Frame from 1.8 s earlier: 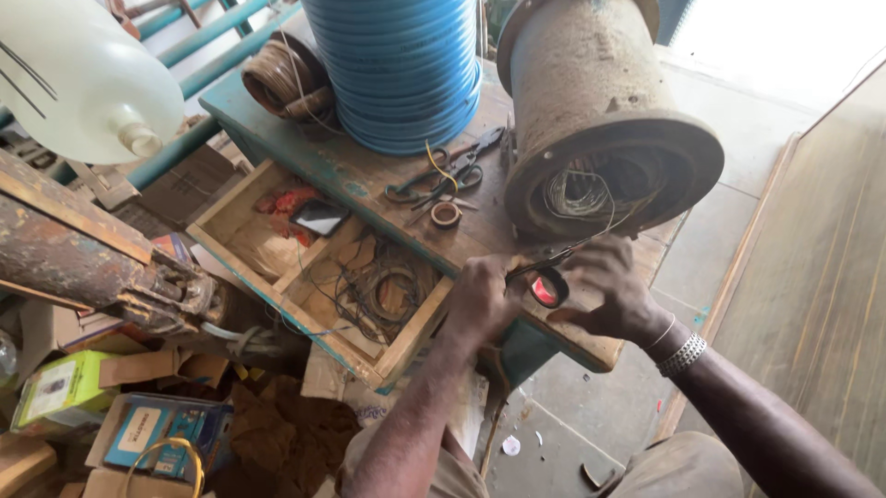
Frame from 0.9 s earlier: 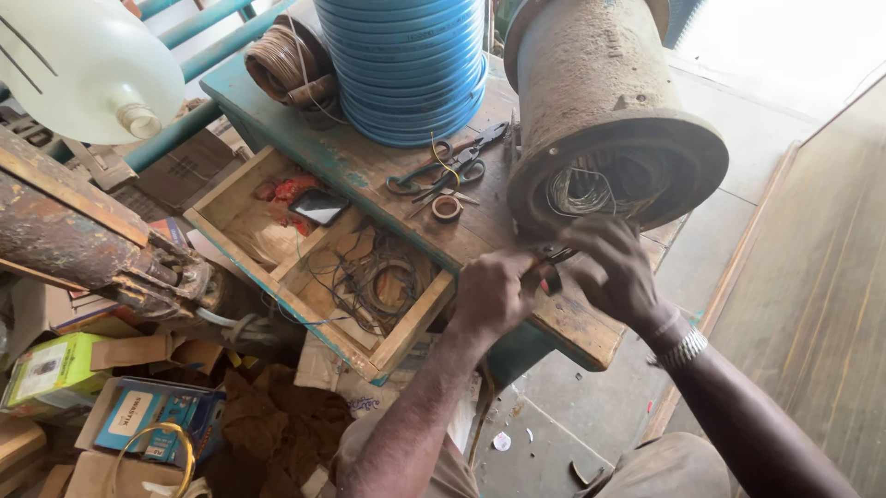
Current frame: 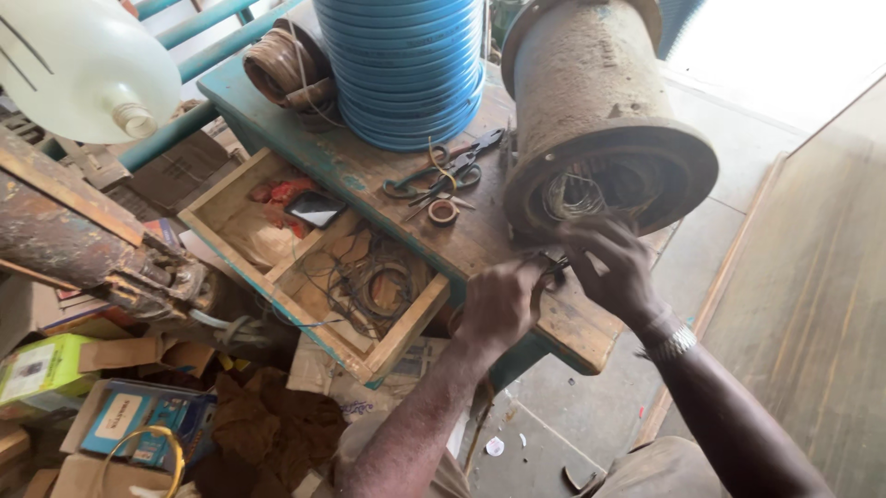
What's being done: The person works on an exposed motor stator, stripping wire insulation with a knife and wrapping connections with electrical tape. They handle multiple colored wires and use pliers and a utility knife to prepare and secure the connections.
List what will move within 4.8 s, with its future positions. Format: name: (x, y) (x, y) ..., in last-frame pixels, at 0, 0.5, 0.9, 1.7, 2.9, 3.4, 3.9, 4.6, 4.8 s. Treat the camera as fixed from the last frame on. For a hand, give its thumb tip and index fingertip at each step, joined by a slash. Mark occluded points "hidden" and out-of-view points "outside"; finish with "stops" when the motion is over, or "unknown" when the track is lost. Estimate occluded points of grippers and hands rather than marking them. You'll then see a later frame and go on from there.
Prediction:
black electrical tape roll with red core: (554, 271) (573, 257) (557, 243) (561, 237) (550, 245) (607, 253) (560, 244) (585, 234) (565, 239)
black taped motor lead cable: (537, 273) (526, 267) (541, 269) (546, 276) (562, 276) (557, 271) (572, 277) (562, 275) (571, 275)
left hand: (542, 275)/(544, 270) (537, 271)/(544, 260) (547, 259)/(546, 241) (548, 266)/(553, 257) (564, 270)/(569, 253) (550, 267)/(558, 261) (567, 270)/(568, 251) (560, 266)/(568, 254) (574, 262)/(574, 245)
right hand: (559, 250)/(559, 233) (554, 282)/(572, 241) (566, 229)/(556, 220) (561, 239)/(583, 210) (551, 272)/(606, 218) (600, 265)/(647, 234) (582, 210)/(603, 208) (586, 240)/(614, 209) (568, 229)/(593, 210)

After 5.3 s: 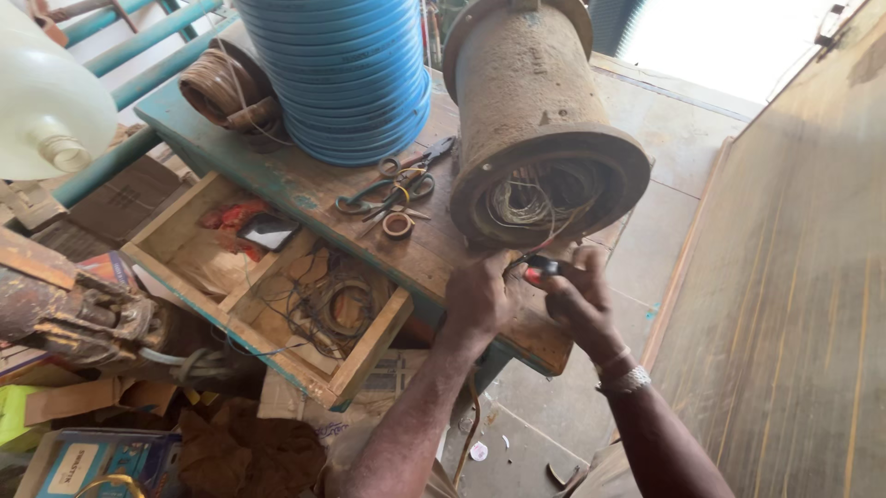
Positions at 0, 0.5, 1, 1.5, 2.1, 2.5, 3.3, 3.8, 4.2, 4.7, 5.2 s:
black electrical tape roll with red core: (541, 270) (530, 249) (555, 266) (544, 226) (548, 249) (566, 266) (541, 240) (548, 255) (548, 256) (548, 256) (553, 262)
black taped motor lead cable: (507, 274) (527, 281) (538, 265) (534, 269) (557, 284) (531, 275) (552, 281) (572, 288) (571, 290) (559, 302) (530, 337)
left hand: (522, 266)/(517, 256) (527, 282)/(535, 260) (540, 267)/(538, 251) (535, 271)/(541, 257) (552, 287)/(558, 254) (547, 272)/(549, 258) (548, 279)/(545, 239) (565, 297)/(557, 254) (578, 303)/(557, 264) (562, 328)/(556, 322) (500, 355)/(525, 342)
right hand: (542, 274)/(557, 252) (522, 240)/(528, 213) (542, 264)/(557, 235) (539, 242)/(556, 213) (560, 230)/(560, 218) (577, 269)/(597, 246) (567, 226)/(574, 220) (579, 247)/(562, 248) (576, 249)/(562, 245) (570, 249)/(548, 232) (575, 239)/(547, 241)

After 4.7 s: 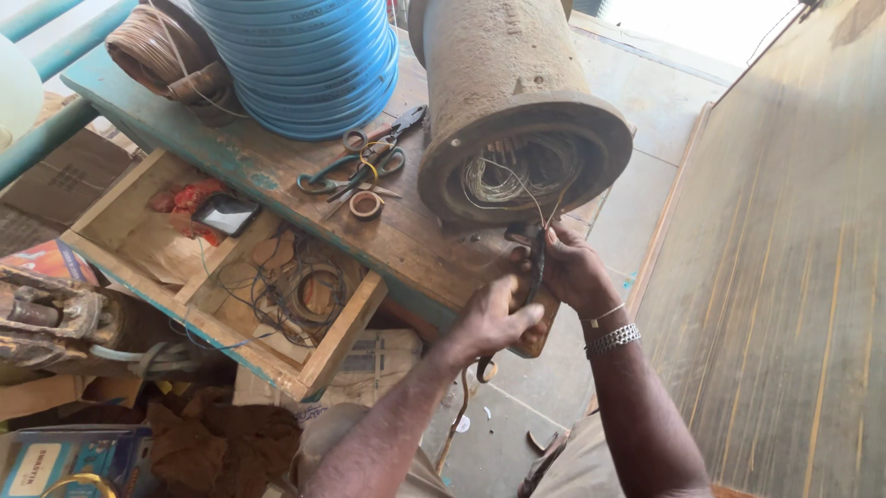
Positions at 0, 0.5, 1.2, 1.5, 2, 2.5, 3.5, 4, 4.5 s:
black taped motor lead cable: (534, 281) (505, 319) (518, 312) (520, 298) (516, 298) (512, 311) (520, 318) (433, 290) (433, 278)
black tape strip with yellow backing: (370, 169) (370, 169) (370, 169) (367, 171) (390, 188) (468, 288) (533, 332) (463, 308) (450, 309)
left hand: (537, 308)/(531, 302) (474, 339)/(500, 324) (421, 276)/(414, 266) (369, 176)/(354, 169) (395, 210)/(387, 207) (438, 297)/(436, 292) (509, 352)/(500, 340) (408, 304)/(411, 302) (402, 298)/(402, 279)
right hand: (545, 227)/(522, 208) (551, 217)/(522, 219) (565, 235)/(555, 228) (555, 238)/(552, 231) (558, 237)/(561, 221) (462, 279)/(454, 285) (552, 307)/(545, 304) (467, 308)/(460, 311) (427, 282)/(420, 277)

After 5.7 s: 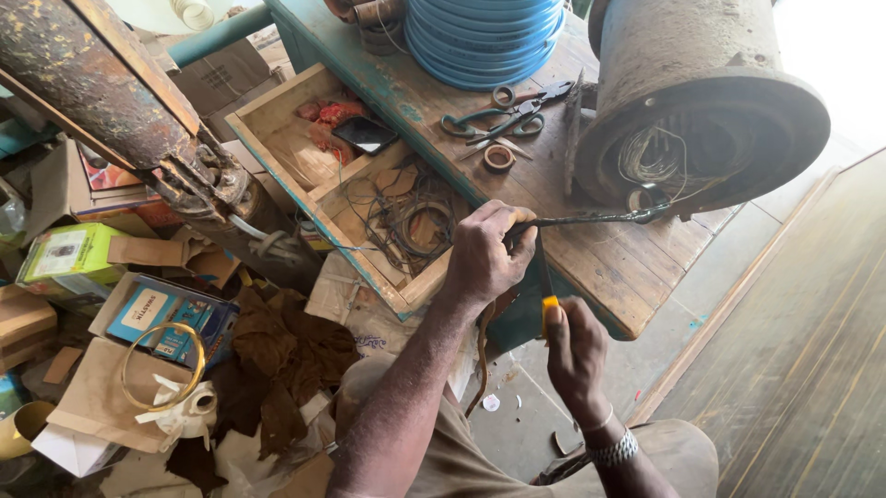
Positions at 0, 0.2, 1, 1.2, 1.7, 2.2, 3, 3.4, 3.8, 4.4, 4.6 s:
black tape strip with yellow backing: (548, 297) (561, 306) (529, 278) (527, 259) (566, 281) (556, 269) (570, 285) (585, 235) (535, 199) (549, 275) (581, 268)
right hand: (554, 307)/(549, 317) (569, 316)/(560, 316) (577, 245)/(569, 235) (535, 250)/(527, 235) (579, 295)/(570, 313) (561, 274)/(553, 290) (576, 292)/(564, 303) (594, 247)/(581, 227) (577, 194)/(560, 186) (561, 271)/(546, 284) (601, 289)/(583, 302)

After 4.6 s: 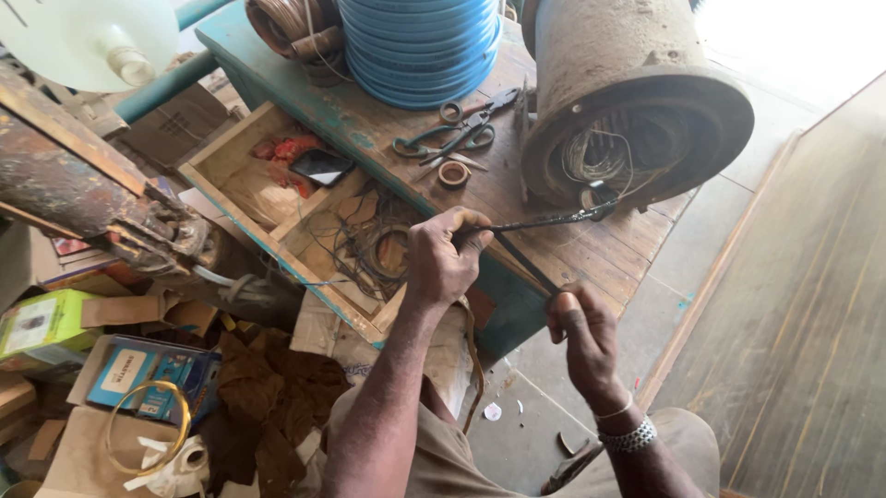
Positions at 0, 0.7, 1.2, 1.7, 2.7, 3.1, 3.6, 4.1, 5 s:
black taped motor lead cable: (512, 227) (505, 239) (521, 242) (520, 236) (520, 230) (519, 240) (527, 238) (523, 221) (524, 235)
black tape strip with yellow backing: (543, 277) (491, 197) (485, 305) (562, 266) (531, 281) (554, 231) (524, 289) (572, 300) (520, 276)
left hand: (488, 230)/(487, 224) (501, 240)/(499, 233) (502, 247)/(502, 237) (501, 236)/(496, 231) (502, 236)/(502, 226) (507, 238)/(501, 235) (520, 242)/(515, 233) (503, 222)/(501, 216) (513, 247)/(513, 233)
right hand: (564, 295)/(550, 310) (529, 241)/(536, 200) (500, 264)/(494, 256) (577, 276)/(556, 276) (541, 282)/(529, 295) (558, 237)/(542, 227) (573, 254)/(555, 247) (589, 310)/(568, 307) (523, 242)/(513, 253)

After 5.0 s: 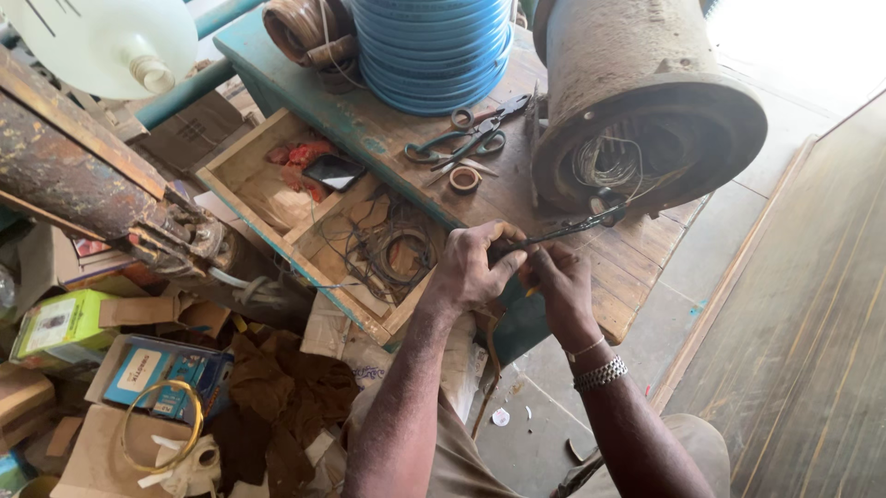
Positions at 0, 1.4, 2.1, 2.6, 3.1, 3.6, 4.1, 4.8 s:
black tape strip with yellow backing: (530, 281) (534, 273) (532, 283) (528, 282) (529, 282) (532, 297) (519, 322) (531, 306)
right hand: (533, 247)/(523, 259) (535, 267)/(526, 271) (533, 280)/(526, 279) (530, 283)/(523, 277) (531, 286)/(521, 282) (535, 297)/(528, 304) (521, 279)/(516, 285) (530, 275)/(528, 266)

